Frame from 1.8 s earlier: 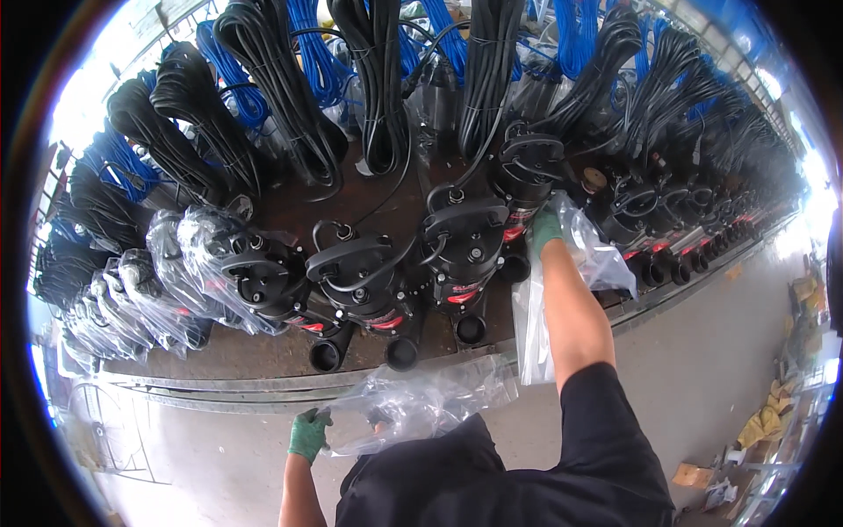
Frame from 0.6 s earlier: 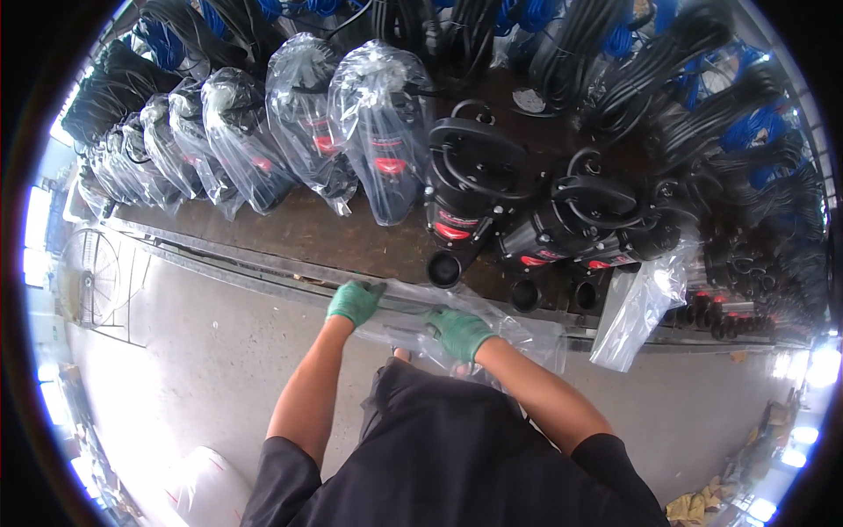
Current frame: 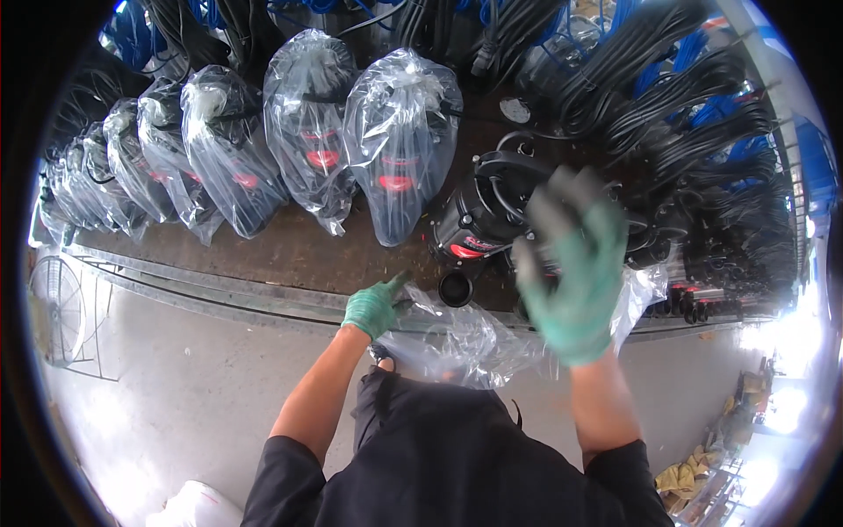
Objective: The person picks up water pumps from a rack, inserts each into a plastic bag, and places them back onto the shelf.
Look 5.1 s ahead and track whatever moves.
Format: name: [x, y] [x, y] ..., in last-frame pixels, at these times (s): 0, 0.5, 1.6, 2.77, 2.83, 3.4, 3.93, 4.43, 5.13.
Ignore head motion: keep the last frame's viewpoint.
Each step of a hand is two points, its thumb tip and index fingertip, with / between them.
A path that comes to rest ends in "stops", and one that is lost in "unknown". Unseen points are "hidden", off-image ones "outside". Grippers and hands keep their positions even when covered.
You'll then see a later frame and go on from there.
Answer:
black water pump with red label: [490, 211] [492, 189] [480, 295] [491, 276] [483, 277] [487, 269] [500, 278] [525, 292] [483, 299]
clear plastic bag: [454, 343] [473, 340] [456, 344] [477, 341] [473, 342] [467, 333] [470, 338] [436, 293] [401, 319]
left hand: [408, 309]/[400, 282] [428, 275]/[415, 270] [409, 254]/[413, 245] [431, 279]/[427, 281] [433, 303]/[425, 295] [434, 282]/[431, 276] [422, 271]/[427, 257] [448, 199]/[455, 195] [399, 294]/[402, 269]
right hand: [503, 254]/[518, 203] [498, 122]/[515, 85] [512, 355]/[499, 336] [537, 263]/[525, 235] [531, 249]/[523, 225] [519, 228]/[518, 207] [528, 248]/[512, 231] [543, 343]/[523, 339] [494, 362]/[501, 344]

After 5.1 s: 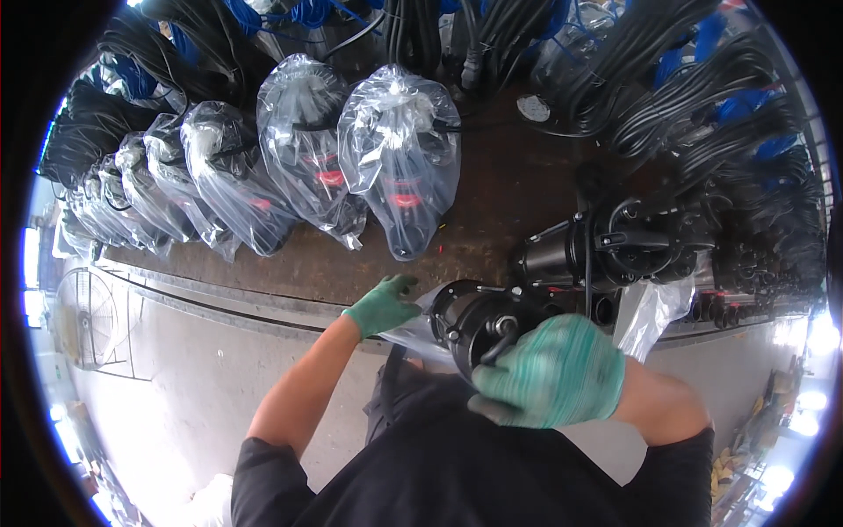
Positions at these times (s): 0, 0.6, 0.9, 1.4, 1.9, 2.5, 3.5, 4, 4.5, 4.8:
black water pump with red label: [485, 327] [497, 359] [494, 341] [523, 340] [538, 388] [538, 388] [538, 388] [538, 388] [538, 388] [533, 367]
clear plastic bag: [419, 332] [471, 292] [446, 324] [505, 329] [494, 294] [497, 273] [510, 340] [508, 337] [495, 332] [494, 323]
left hand: [416, 308]/[420, 282] [466, 259]/[468, 254] [463, 272]/[462, 257] [533, 190]/[515, 182] [438, 344]/[379, 196] [432, 315]/[440, 293] [511, 338]/[524, 289] [523, 328]/[536, 317] [512, 302]/[540, 286] [518, 283]/[545, 256]
right hand: [489, 394]/[496, 378] [510, 449]/[518, 435] [489, 407]/[516, 397] [492, 265]/[503, 247] [548, 285]/[561, 266] [579, 286]/[634, 190] [530, 357]/[547, 354] [515, 348]/[549, 290] [527, 296]/[535, 272] [524, 307]/[529, 285]

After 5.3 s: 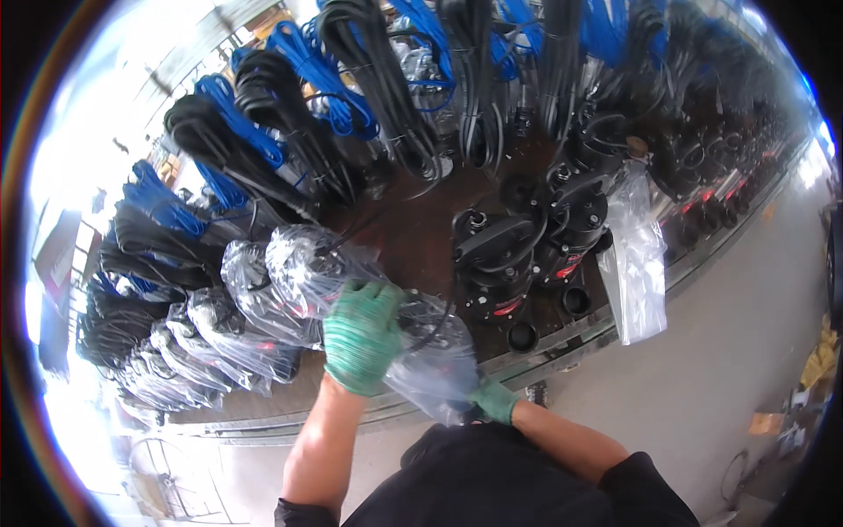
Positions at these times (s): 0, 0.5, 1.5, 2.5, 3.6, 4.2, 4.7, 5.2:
black water pump with red label: [419, 349] [404, 277] [402, 264] stops
clear plastic bag: [419, 349] [397, 280] [402, 263] stops
clear plastic bag: hidden hidden [695, 259] [567, 331] [605, 319] [545, 356] [590, 372] [587, 379]
left hand: [390, 311]/[400, 293] [374, 213]/[374, 210] [476, 300]/[474, 300] [463, 363]/[473, 333] [568, 356]/[568, 332] [441, 364]/[445, 361] [543, 403]/[544, 389] [515, 398]/[511, 396]
right hand: [470, 385]/[465, 373] [463, 347]/[453, 331] [701, 302]/[698, 288] [629, 288]/[612, 256] [619, 339]/[609, 342] [582, 387]/[571, 371] [637, 387]/[620, 387] [607, 354]/[602, 345]

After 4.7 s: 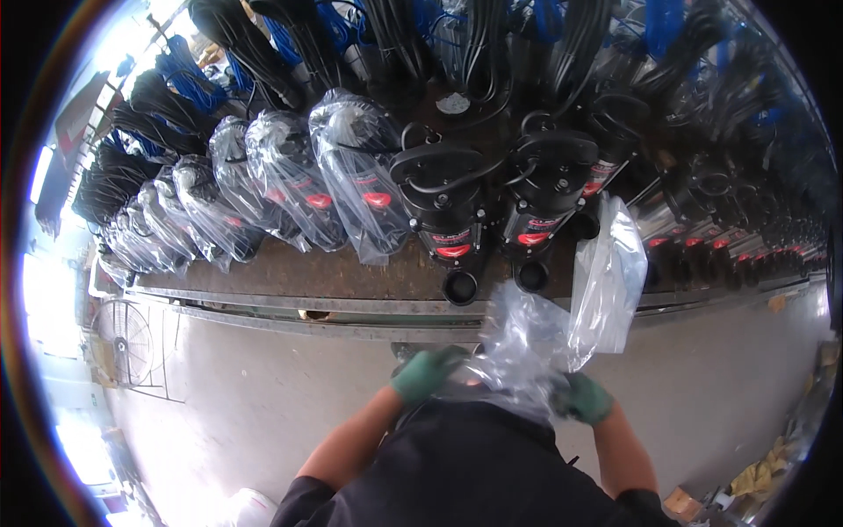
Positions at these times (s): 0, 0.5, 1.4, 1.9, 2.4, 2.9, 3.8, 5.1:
black water pump with red label: [443, 204] [443, 204] [392, 248] [433, 201] [380, 231] [369, 252] [415, 284] [435, 264]
clear plastic bag: [514, 356] [513, 364] [479, 364] [496, 362] [492, 357] [469, 357] [419, 334] [422, 343]
left hand: [456, 367]/[464, 354] [439, 353]/[438, 350] [416, 332]/[417, 331] [422, 307]/[426, 306] [410, 263]/[420, 258] [407, 316]/[414, 322] [402, 299]/[414, 295] [420, 297]/[411, 295]
right hand: [553, 393]/[538, 385] [538, 345]/[539, 334] [410, 242]/[394, 236] [452, 117]/[427, 110] [390, 184]/[376, 180] [392, 227]/[384, 205] [491, 332]/[474, 328] [524, 327]/[502, 315]

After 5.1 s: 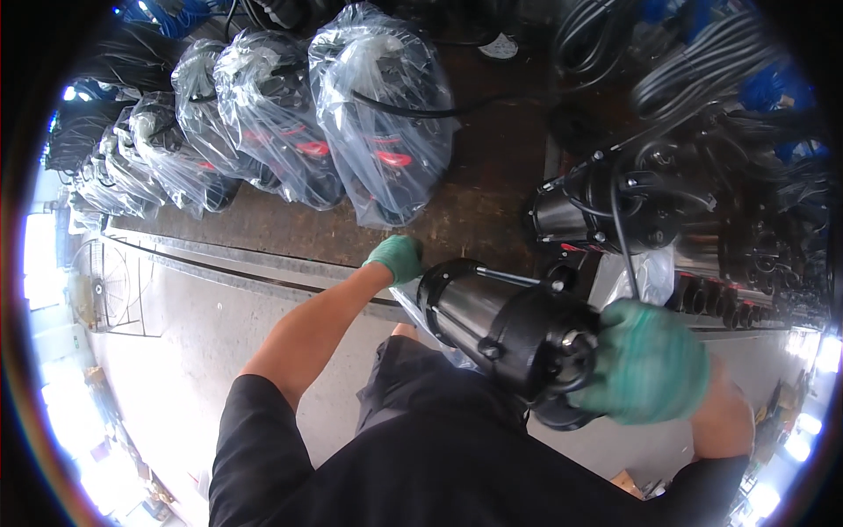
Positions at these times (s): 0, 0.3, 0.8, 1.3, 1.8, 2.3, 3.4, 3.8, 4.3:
black water pump with red label: [507, 329] [485, 366] [443, 397] [417, 382] stops
clear plastic bag: [424, 316] [449, 272] [464, 318] [425, 256] [419, 243] [493, 250] [482, 298] [460, 311] [459, 299]
left hand: [429, 265]/[417, 258] [467, 238]/[454, 235] [520, 227]/[536, 211] [311, 52]/[359, 105] [291, 358]/[326, 146] [498, 324]/[518, 161] [469, 300]/[549, 255] [514, 276]/[547, 251] [515, 272]/[558, 241]
right hand: [578, 399]/[562, 389] [527, 436]/[513, 427] [518, 329]/[530, 294] [561, 243]/[592, 190] [691, 146]/[670, 118] [573, 208]/[572, 179] [541, 249]/[520, 250] [554, 297]/[567, 262] [541, 255]/[554, 227]

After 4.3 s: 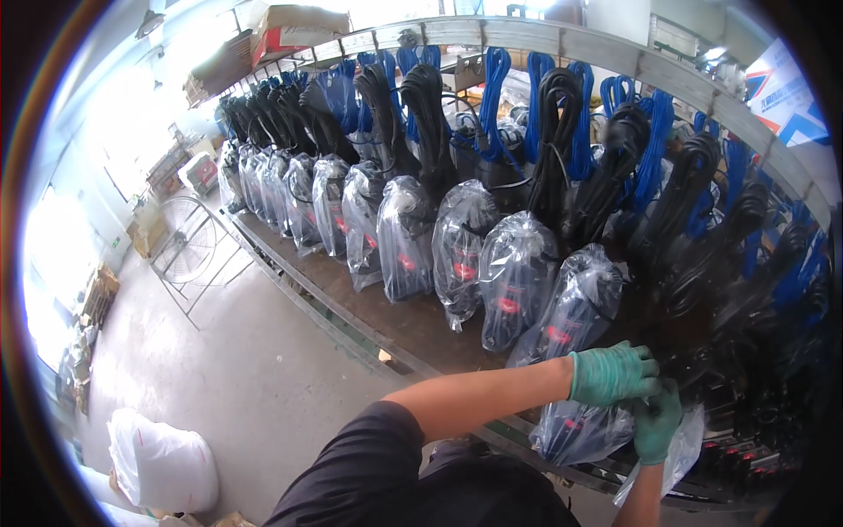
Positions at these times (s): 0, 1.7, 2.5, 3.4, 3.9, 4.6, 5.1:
black water pump with red label: [593, 419] [581, 394] [642, 346] [644, 354] stops
clear plastic bag: [589, 422] [570, 392] [635, 342] [641, 353] stops
clear plastic bag: hidden hidden hidden [666, 454] [683, 449] [655, 447] [658, 460]
left hand: [628, 405]/[651, 392] [624, 375]/[643, 371] [653, 304]/[665, 289] [658, 338]/[686, 304] [666, 346]/[697, 310] [643, 411]/[641, 416] [654, 441]/[639, 448]
right hand: [634, 406]/[644, 391] [550, 440]/[541, 431] [651, 471]/[664, 465] [655, 470]/[658, 467] [702, 458]/[704, 451] [644, 491]/[655, 479] [669, 475]/[654, 460]

